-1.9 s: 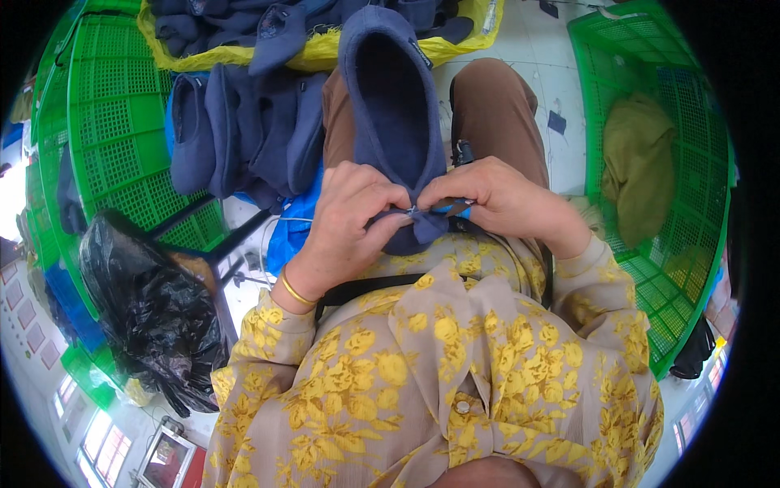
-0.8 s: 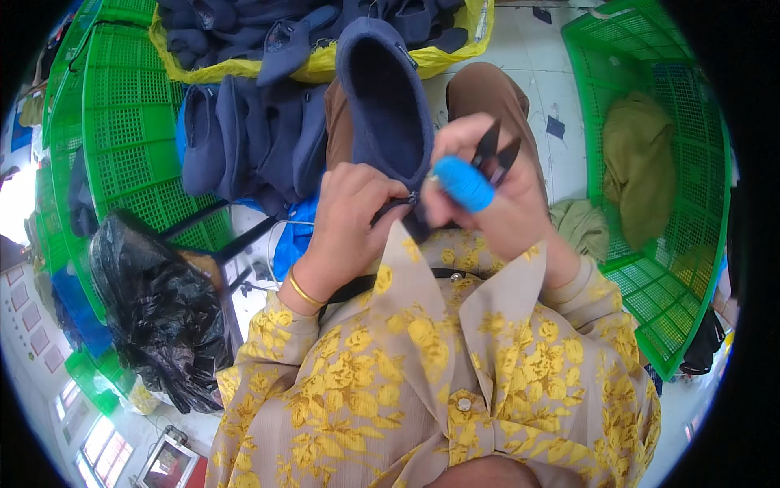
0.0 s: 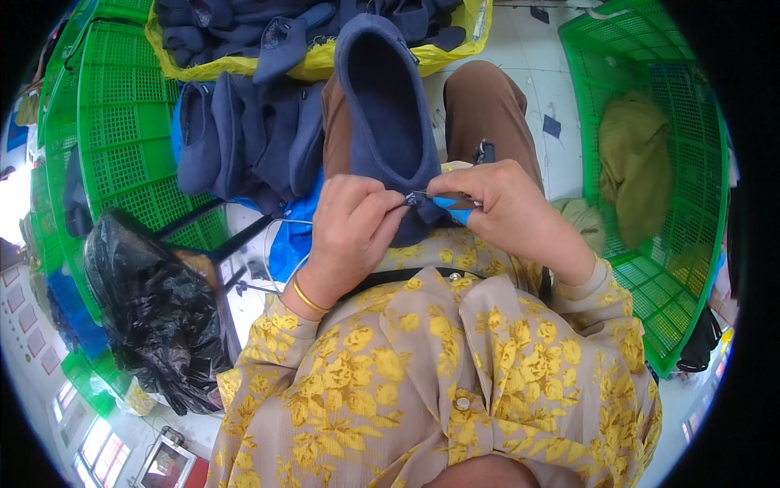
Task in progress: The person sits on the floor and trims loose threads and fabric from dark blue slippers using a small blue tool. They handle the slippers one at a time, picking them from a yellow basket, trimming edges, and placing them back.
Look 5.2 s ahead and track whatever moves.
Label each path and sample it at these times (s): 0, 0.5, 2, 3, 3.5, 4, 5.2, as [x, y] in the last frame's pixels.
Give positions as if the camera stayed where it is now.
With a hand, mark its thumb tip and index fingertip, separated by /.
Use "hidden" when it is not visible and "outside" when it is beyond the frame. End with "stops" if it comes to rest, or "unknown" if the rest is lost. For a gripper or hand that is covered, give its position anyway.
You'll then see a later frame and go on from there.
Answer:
dark blue slipper with bow: [389, 128] [388, 129] [385, 122] [397, 124] [419, 141] stops
small black thread snips: [456, 201] [428, 194] [428, 167] [537, 137] [478, 128] [504, 90] [448, 206]
left hand: [396, 209]/[395, 199] [393, 207]/[394, 197] [392, 211]/[391, 201] [402, 204]/[403, 194] [402, 203]/[397, 190] [420, 198]/[411, 184] [402, 214]/[400, 204]
right hand: [452, 204]/[434, 188] [447, 197]/[425, 185] [405, 187]/[393, 174] [469, 148]/[455, 134] [442, 139]/[433, 139] [457, 109]/[443, 103] [469, 212]/[440, 203]

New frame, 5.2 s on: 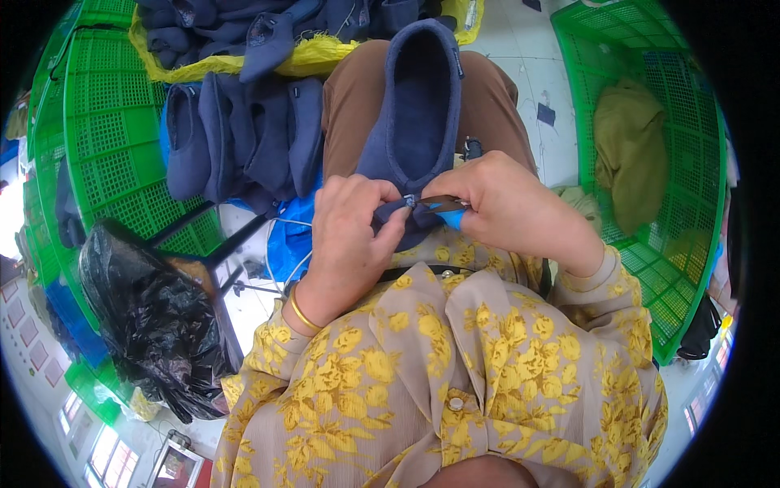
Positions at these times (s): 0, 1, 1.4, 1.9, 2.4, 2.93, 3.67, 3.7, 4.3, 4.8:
small black thread snips: [444, 204] [424, 207] [422, 219] [432, 226] [431, 220] [421, 232] [420, 240] [419, 240] [422, 238] [434, 224]
left hand: [397, 213]/[394, 203] [394, 220]/[390, 207] [389, 226]/[391, 211] [393, 231]/[392, 214] [395, 227]/[394, 210] [396, 232]/[394, 212] [396, 234]/[397, 215] [395, 234]/[397, 215] stops
right hand: [466, 209]/[435, 200] [448, 213]/[434, 207] [441, 222]/[436, 214] [441, 229]/[428, 208] [434, 223]/[425, 206] [437, 232]/[418, 206] [425, 247]/[418, 210] [425, 247]/[419, 210] [431, 235]/[414, 207] [430, 227]/[422, 199]

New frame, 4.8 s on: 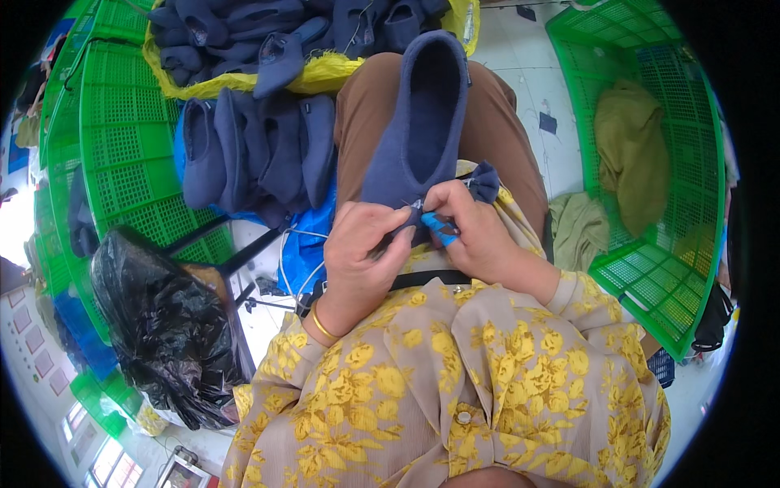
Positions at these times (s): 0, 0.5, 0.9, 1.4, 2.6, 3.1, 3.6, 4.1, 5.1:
dark blue slipper with bow: [419, 140] [424, 138] [428, 123] [423, 142] [408, 175] [425, 174] [430, 178] [441, 176] [472, 165]
small black thread snips: [444, 226] [436, 205] [448, 136] [506, 116] [507, 191] [503, 197] [505, 196] [521, 216] [508, 238]
left hand: [403, 232]/[405, 215] [408, 229]/[411, 217] [411, 229]/[415, 217] [391, 191]/[387, 173] [414, 107]/[404, 123] [433, 103]/[429, 112] [458, 98]/[434, 115] [463, 109]/[447, 116] [474, 95]/[467, 95]
right hand: [440, 229]/[432, 200] [426, 211]/[416, 193] [406, 183]/[395, 175] [458, 127]/[451, 121] [478, 188]/[475, 188] [494, 194]/[498, 177] [480, 185]/[500, 191] [497, 204]/[517, 213] [489, 228]/[504, 227]

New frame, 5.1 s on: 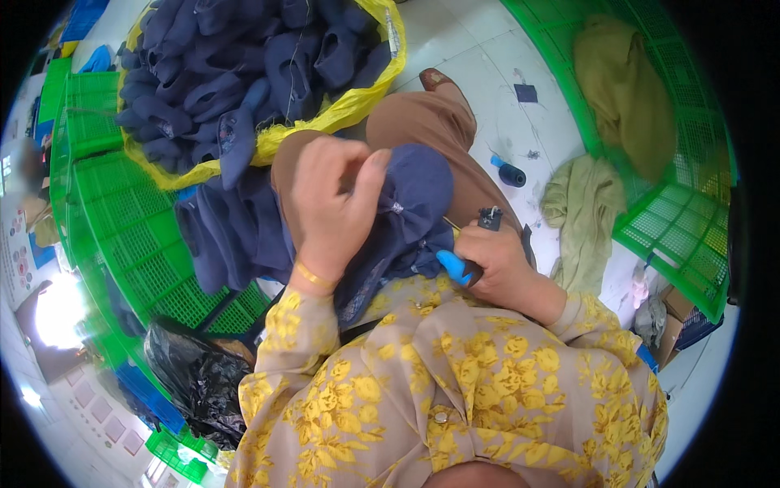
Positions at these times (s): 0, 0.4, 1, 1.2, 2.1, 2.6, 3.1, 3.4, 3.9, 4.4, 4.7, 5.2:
dark blue slipper with bow: [394, 229] [393, 218] [390, 227] [389, 227] [388, 227] [392, 227] [397, 228] [397, 229] [395, 230] [394, 231] [390, 237] [384, 254]
small black thread snips: [470, 271] [461, 283] [465, 208] [434, 204] [430, 196] [436, 201] [424, 198] [432, 198] [429, 189] [419, 182] [393, 196] [387, 205]
left hand: [378, 153]/[369, 158] [403, 229]/[391, 205] [372, 192]/[381, 186] [372, 187]/[383, 184] [375, 185]/[385, 183] [381, 185]/[389, 186] [390, 187]/[399, 188] [390, 187]/[399, 187] [392, 186]/[400, 187] [391, 186]/[400, 186] [391, 194]/[400, 185] [396, 183]/[395, 183]
right hand: [449, 264]/[463, 262] [445, 278]/[458, 269] [446, 208]/[449, 190] [434, 217]/[427, 204] [437, 208]/[414, 198] [444, 209]/[413, 193] [438, 208]/[410, 190] [442, 203]/[413, 191] [442, 198]/[427, 183] [426, 193]/[419, 176] [406, 202]/[392, 182] [372, 190]/[347, 176]

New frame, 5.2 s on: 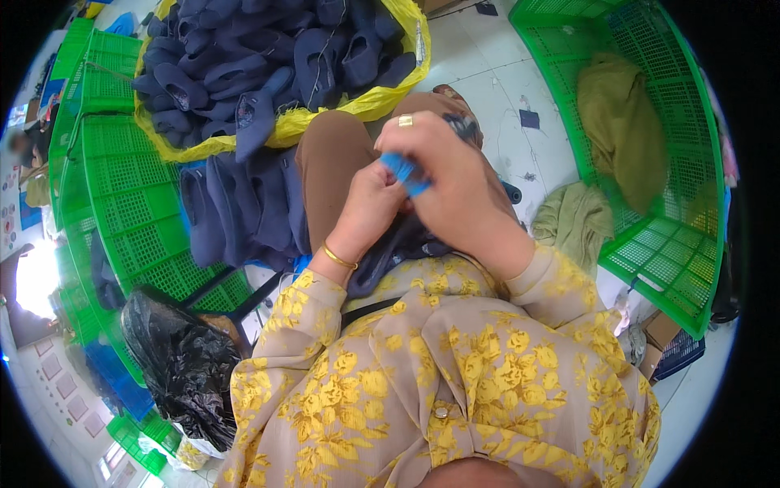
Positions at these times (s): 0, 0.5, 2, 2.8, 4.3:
dark blue slipper with bow: [395, 238] [415, 213] [401, 221] [409, 211] [413, 213]
small black thread snips: [417, 177] [507, 196] [446, 186] [534, 141] [446, 178]
left hand: [415, 172]/[413, 173] [411, 165]/[403, 164] [409, 182]/[411, 182] [411, 178]/[398, 180] [413, 204]/[416, 197]
right hand: [403, 165]/[388, 143] [464, 204]/[458, 191] [428, 185]/[417, 168] [499, 151]/[498, 139] [448, 195]/[461, 181]

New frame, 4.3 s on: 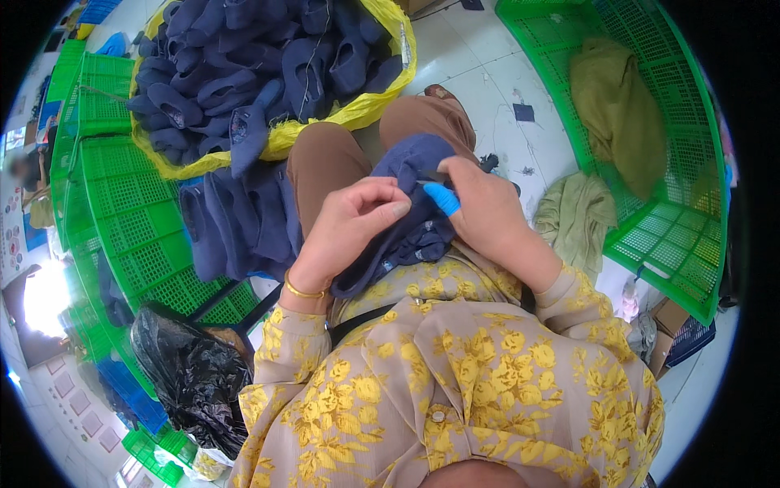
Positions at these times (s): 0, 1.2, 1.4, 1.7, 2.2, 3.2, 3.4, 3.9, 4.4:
dark blue slipper with bow: [403, 217] [300, 181] [307, 176] [290, 194] [51, 355] hidden hidden hidden hidden
small black thread snips: [435, 179] [457, 166] [452, 172] [457, 162] [456, 157] [627, 215] [578, 211] [512, 183] [519, 200]
left hand: [402, 208]/[405, 202] [361, 240]/[356, 246] [381, 242]/[363, 240] [328, 244]/[312, 247] [75, 316]/[68, 325] [328, 168]/[328, 161] [326, 166]/[325, 160] [343, 168]/[345, 162] [349, 161]/[350, 158]
right hand: [438, 196]/[450, 181] [435, 166]/[435, 161] [433, 174]/[434, 171] [446, 162]/[444, 160] [439, 158]/[441, 158] [613, 219]/[620, 201] [568, 203]/[568, 202] [514, 191]/[511, 189] [511, 198]/[510, 200]

